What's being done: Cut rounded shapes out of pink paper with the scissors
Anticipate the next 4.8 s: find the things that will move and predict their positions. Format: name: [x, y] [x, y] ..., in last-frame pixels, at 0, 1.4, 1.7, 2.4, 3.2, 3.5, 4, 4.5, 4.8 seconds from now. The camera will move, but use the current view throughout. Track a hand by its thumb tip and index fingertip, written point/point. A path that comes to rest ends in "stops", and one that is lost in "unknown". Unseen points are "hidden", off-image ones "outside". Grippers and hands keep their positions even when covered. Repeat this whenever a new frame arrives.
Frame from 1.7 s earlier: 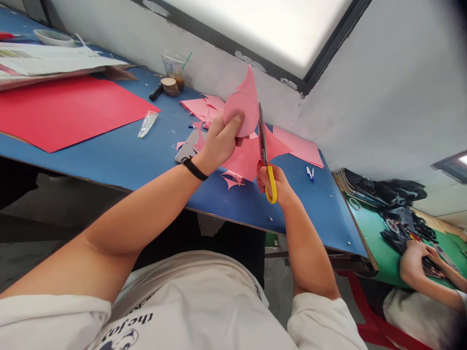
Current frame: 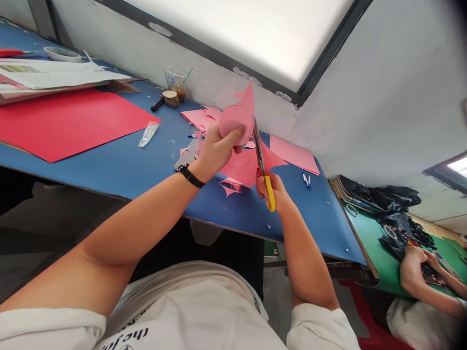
left hand: [251, 125]/[239, 138] [255, 136]/[244, 141] [255, 135]/[245, 141] [253, 136]/[244, 142] [252, 126]/[240, 140] stops

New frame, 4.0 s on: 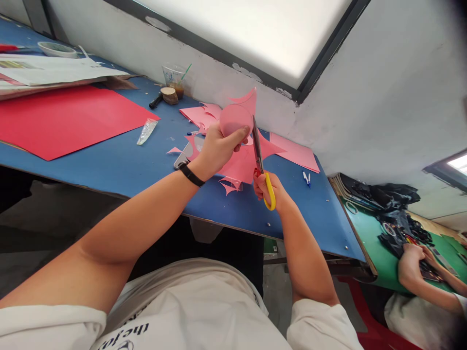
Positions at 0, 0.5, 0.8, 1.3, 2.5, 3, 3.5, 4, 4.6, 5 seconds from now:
left hand: [251, 128]/[241, 137] [249, 126]/[240, 137] [249, 125]/[239, 138] [250, 125]/[240, 138] [248, 123]/[237, 137] [251, 117]/[236, 137] [250, 123]/[239, 139] [252, 122]/[237, 139] [250, 127]/[237, 142] [250, 127]/[234, 142]

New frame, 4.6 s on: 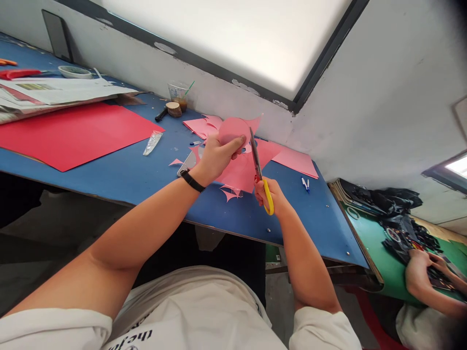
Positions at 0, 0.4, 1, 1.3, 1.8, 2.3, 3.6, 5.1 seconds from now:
pointed pink paper scrap: hidden hidden hidden hidden hidden [263, 131] [259, 144] [259, 144]
left hand: [248, 137]/[236, 151] [248, 138]/[234, 151] [249, 131]/[228, 152] [250, 134]/[228, 152] [243, 132]/[224, 150] [241, 125]/[230, 140] [248, 134]/[228, 148] [247, 135]/[228, 144]

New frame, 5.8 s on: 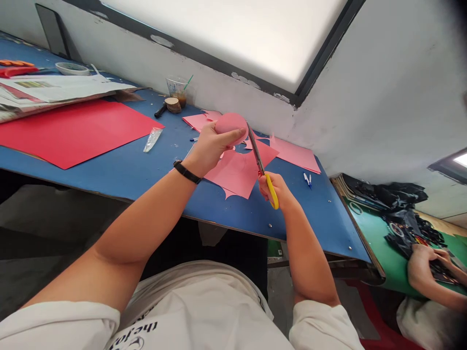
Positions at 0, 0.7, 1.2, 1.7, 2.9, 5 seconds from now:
yellow and red handled scissors: [264, 174] [264, 173] [264, 174] [264, 175] [263, 175] [283, 165]
round pink paper cutout: [231, 125] [231, 127] [230, 128] [232, 130] [232, 131] [221, 143]
left hand: [246, 131]/[233, 137] [249, 135]/[231, 138] [242, 126]/[227, 135] [244, 129]/[227, 138] [242, 128]/[224, 134] [220, 144]/[220, 132]
right hand: [256, 173]/[264, 186] [254, 172]/[262, 185] [254, 173]/[262, 186] [257, 172]/[263, 185] [253, 172]/[261, 185] [261, 159]/[272, 169]

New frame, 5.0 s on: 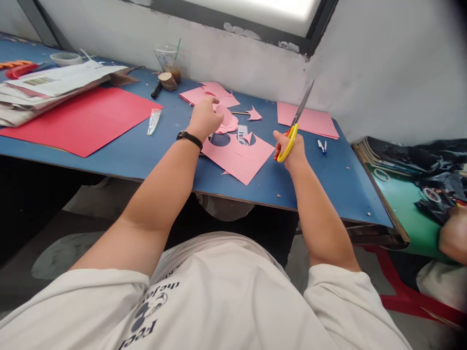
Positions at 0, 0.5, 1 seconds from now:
yellow and red handled scissors: [291, 131] [283, 133] [275, 135]
left hand: [220, 118]/[219, 104] [215, 121]/[215, 113] [230, 136]/[225, 136]

